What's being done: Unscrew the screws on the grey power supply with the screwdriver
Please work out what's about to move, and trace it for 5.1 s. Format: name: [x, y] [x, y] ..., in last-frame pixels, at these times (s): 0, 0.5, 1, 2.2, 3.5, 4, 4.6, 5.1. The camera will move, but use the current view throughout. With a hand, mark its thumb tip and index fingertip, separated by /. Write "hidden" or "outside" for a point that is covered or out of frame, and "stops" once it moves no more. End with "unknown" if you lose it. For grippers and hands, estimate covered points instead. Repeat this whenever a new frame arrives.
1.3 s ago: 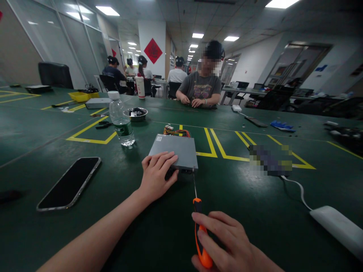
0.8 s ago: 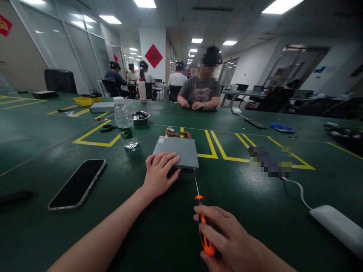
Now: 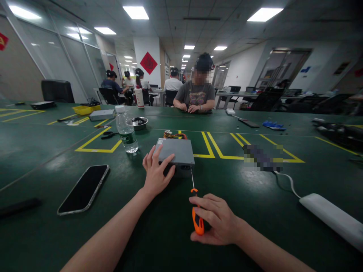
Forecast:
orange and black screwdriver: [195, 197] [195, 197] [194, 196] [192, 197] [185, 196] [185, 194] [181, 197] [181, 197]
right hand: [195, 239]/[193, 213] [193, 240]/[191, 210] [193, 239]/[191, 210] [192, 235]/[186, 215] [187, 234]/[183, 211] [189, 233]/[185, 210] [177, 238]/[177, 219] [180, 236]/[178, 218]

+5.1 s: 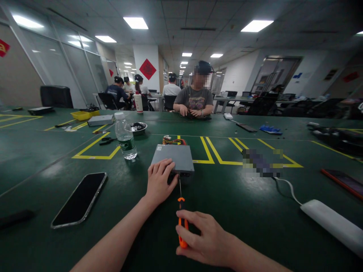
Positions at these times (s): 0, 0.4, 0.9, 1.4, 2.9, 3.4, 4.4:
orange and black screwdriver: [181, 207] [184, 207] [184, 206] [184, 206] [183, 206] [182, 206] [192, 211]
right hand: [180, 250]/[178, 230] [185, 246]/[182, 231] [185, 245]/[184, 228] [185, 248]/[183, 226] [187, 248]/[180, 225] [186, 248]/[180, 225] [198, 254]/[193, 232]

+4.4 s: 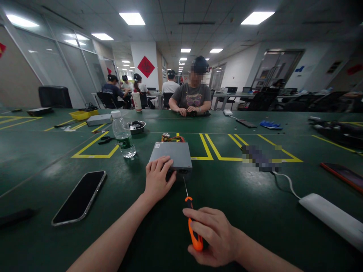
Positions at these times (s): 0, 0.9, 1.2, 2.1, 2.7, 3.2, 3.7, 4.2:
orange and black screwdriver: [189, 206] [195, 200] [192, 200] [193, 202] [193, 201] [191, 201] [193, 201] [188, 203]
right hand: [194, 248]/[190, 227] [200, 236]/[194, 220] [195, 240]/[187, 223] [192, 243]/[187, 221] [192, 247]/[186, 221] [190, 241]/[186, 222] [193, 239]/[189, 221] [192, 245]/[192, 226]

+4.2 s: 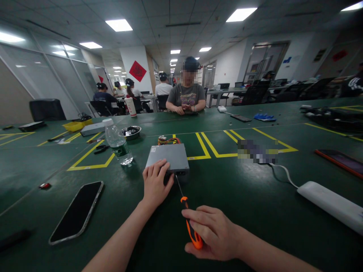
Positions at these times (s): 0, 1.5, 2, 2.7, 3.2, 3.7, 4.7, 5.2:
orange and black screwdriver: [186, 206] [180, 204] [177, 205] [177, 205] [176, 204] stops
left hand: [171, 174]/[171, 165] [182, 200]/[189, 203] [181, 201]/[187, 208] [180, 198]/[183, 209] [177, 198]/[182, 207] [176, 199]/[184, 204] [176, 198]/[180, 204] [177, 199]/[178, 204]
right hand: [192, 250]/[191, 229] [185, 240]/[182, 226] [188, 186]/[185, 167] [190, 184]/[183, 171] stops

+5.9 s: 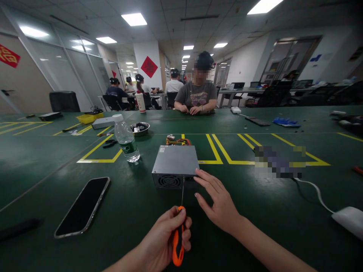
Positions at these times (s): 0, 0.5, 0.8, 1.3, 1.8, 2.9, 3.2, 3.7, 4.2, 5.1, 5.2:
orange and black screwdriver: [180, 216] [185, 216] [185, 216] [189, 218] [191, 218] [208, 215] [209, 213] [206, 216] [202, 217] stops
left hand: [186, 209]/[184, 214] [188, 211]/[187, 215] [190, 212]/[187, 213] [184, 200]/[189, 210] [178, 180]/[179, 169] stops
right hand: [201, 193]/[194, 179] [201, 193]/[194, 179] [199, 224]/[192, 208] [191, 262]/[182, 261] [199, 251]/[185, 240] [214, 242]/[204, 236] [215, 240]/[206, 234] [208, 245]/[202, 244] [203, 257]/[199, 244] outside/[202, 248] outside/[196, 246]

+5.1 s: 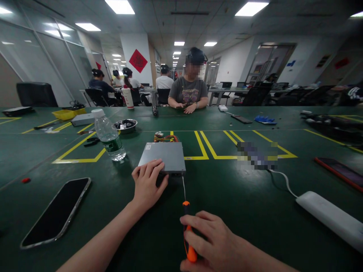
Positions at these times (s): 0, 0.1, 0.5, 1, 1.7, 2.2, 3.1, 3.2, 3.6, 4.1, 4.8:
right hand: [185, 268]/[183, 240] [184, 269]/[178, 238] [182, 266]/[179, 239] [188, 261]/[179, 239] [184, 260]/[185, 243] [181, 261]/[181, 244] [180, 263]/[179, 243] [180, 264]/[183, 244] [180, 262]/[178, 241] [180, 263]/[177, 241] [180, 260]/[182, 243]

